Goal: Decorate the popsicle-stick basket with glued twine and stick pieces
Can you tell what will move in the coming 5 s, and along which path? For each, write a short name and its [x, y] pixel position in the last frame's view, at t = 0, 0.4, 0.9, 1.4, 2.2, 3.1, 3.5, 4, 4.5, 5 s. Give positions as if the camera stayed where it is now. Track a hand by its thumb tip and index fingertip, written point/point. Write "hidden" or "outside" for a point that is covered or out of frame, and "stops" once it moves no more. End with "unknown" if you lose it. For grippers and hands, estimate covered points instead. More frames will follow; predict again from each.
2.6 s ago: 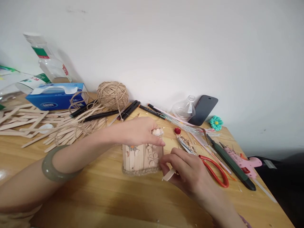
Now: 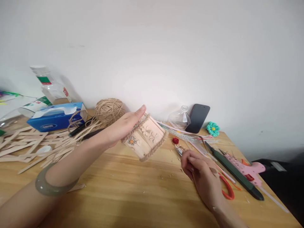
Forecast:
popsicle-stick basket with twine trim: [144, 137] [153, 156] [148, 162] [145, 162] [148, 166] [148, 167] [148, 167] [146, 164] [147, 168] [148, 169]
short cut popsicle-stick piece: [213, 171] [192, 186] [178, 196] [170, 192] [182, 160] [181, 161] [181, 162] [186, 167] stops
left hand: [150, 108]/[153, 129] [163, 128]/[163, 146] [164, 136]/[157, 152] [164, 134]/[157, 151] [167, 138]/[152, 156] [165, 142]/[150, 154] [165, 141]/[149, 152] [160, 137]/[150, 149] [161, 140]/[151, 153] [162, 143]/[149, 153]
right hand: [186, 157]/[185, 171] [174, 162]/[168, 158] [173, 170]/[164, 166] [168, 169]/[165, 177] [161, 167]/[174, 167] [163, 171]/[174, 168] [164, 173]/[174, 169] [165, 168]/[169, 168] [163, 176]/[172, 174] [166, 176]/[175, 174]

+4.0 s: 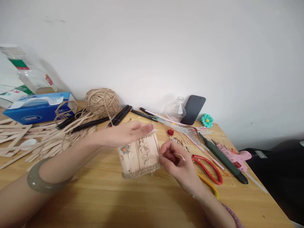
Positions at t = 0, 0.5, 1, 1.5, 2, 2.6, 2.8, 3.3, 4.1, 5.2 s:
left hand: [154, 127]/[144, 139] [155, 130]/[144, 144] [156, 133]/[143, 144] [160, 134]/[141, 143] [159, 134]/[143, 145] [156, 134]/[143, 144] [156, 134]/[143, 144] [156, 134]/[143, 145] [159, 134]/[139, 143] [155, 133]/[140, 143]
right hand: [159, 158]/[162, 158] [156, 165]/[165, 163] [159, 165]/[169, 163] [157, 164]/[170, 163] [157, 161]/[171, 163] [158, 159]/[171, 165] [160, 160]/[173, 166] [159, 164]/[172, 166] [158, 166]/[169, 164] [160, 165]/[169, 163]

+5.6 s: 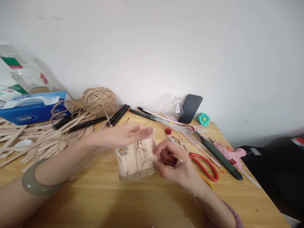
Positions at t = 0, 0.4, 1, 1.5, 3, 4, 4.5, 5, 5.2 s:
popsicle-stick basket with twine trim: [137, 157] [143, 149] [146, 143] [145, 141] [150, 146] [147, 145] [149, 143] [161, 143] [160, 143]
short cut popsicle-stick piece: [176, 158] [179, 172] [168, 169] [165, 165] [199, 157] [191, 146] [187, 141] [187, 139] [186, 139]
left hand: [151, 132]/[138, 140] [158, 127]/[146, 137] [162, 127]/[150, 134] [163, 129]/[151, 134] [160, 127]/[150, 135] [159, 122]/[153, 132] [159, 123]/[154, 131] [169, 153]/[172, 141] [169, 153]/[172, 143]
right hand: [157, 163]/[157, 158] [163, 151]/[159, 150] [166, 151]/[160, 147] [167, 151]/[161, 155] [179, 142]/[175, 149] [187, 133]/[184, 145] [168, 148]/[169, 137] [168, 149]/[175, 131] [166, 151]/[174, 131]

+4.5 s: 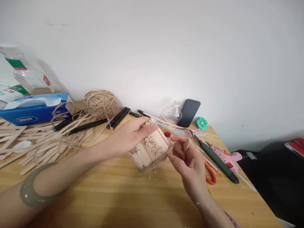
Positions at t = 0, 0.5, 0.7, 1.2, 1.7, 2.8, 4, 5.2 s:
popsicle-stick basket with twine trim: [150, 146] [162, 146] [160, 146] [159, 146] [159, 147] [162, 148] [156, 144] [137, 153]
short cut popsicle-stick piece: [186, 145] [186, 143] [185, 142] [185, 141] [184, 141] [186, 140] [192, 158] hidden
left hand: [160, 127]/[155, 134] [169, 156]/[171, 144] [169, 156]/[172, 146] [168, 154]/[172, 145] [169, 154]/[170, 145] [169, 161]/[173, 152] [165, 148]/[164, 142] [150, 113]/[150, 143]
right hand: [167, 151]/[169, 141] [168, 152]/[175, 135] [166, 154]/[174, 135] [165, 155]/[172, 135] [166, 155]/[172, 137] [168, 156]/[173, 138] [175, 147]/[174, 145] [163, 145]/[158, 141]

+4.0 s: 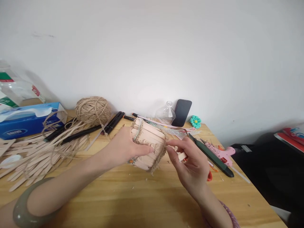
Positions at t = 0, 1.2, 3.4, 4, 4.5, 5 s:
popsicle-stick basket with twine trim: [148, 146] [129, 157] [103, 115] [98, 112] [112, 148] [132, 153]
short cut popsicle-stick piece: [182, 156] hidden [153, 133] stops
left hand: [156, 149]/[156, 143] [140, 116]/[143, 145] [87, 72]/[109, 97] [77, 66]/[105, 93] [129, 117]/[122, 137] [120, 100]/[123, 105]
right hand: [167, 147]/[166, 145] [158, 146]/[153, 143] [93, 218]/[93, 179] [145, 175]/[144, 154] [136, 168]/[144, 126] [137, 165]/[149, 125]

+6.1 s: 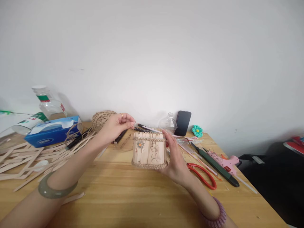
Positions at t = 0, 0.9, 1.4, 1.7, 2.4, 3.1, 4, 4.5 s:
popsicle-stick basket with twine trim: [149, 150] [177, 128] [175, 129] [175, 130] [176, 129] [176, 128] [147, 148] [130, 149]
popsicle stick with drawn pattern: [125, 141] [125, 141] [125, 141] [125, 141] [125, 141] hidden [119, 124] [134, 131]
left hand: [138, 124]/[135, 124] [116, 141]/[117, 143] [119, 122]/[117, 121] unknown
right hand: [155, 162]/[163, 131] [174, 142]/[198, 119] [172, 144]/[196, 119] [171, 144]/[195, 120] [171, 144]/[197, 119] [173, 141]/[196, 118] [150, 159]/[162, 135] [150, 157]/[148, 146]

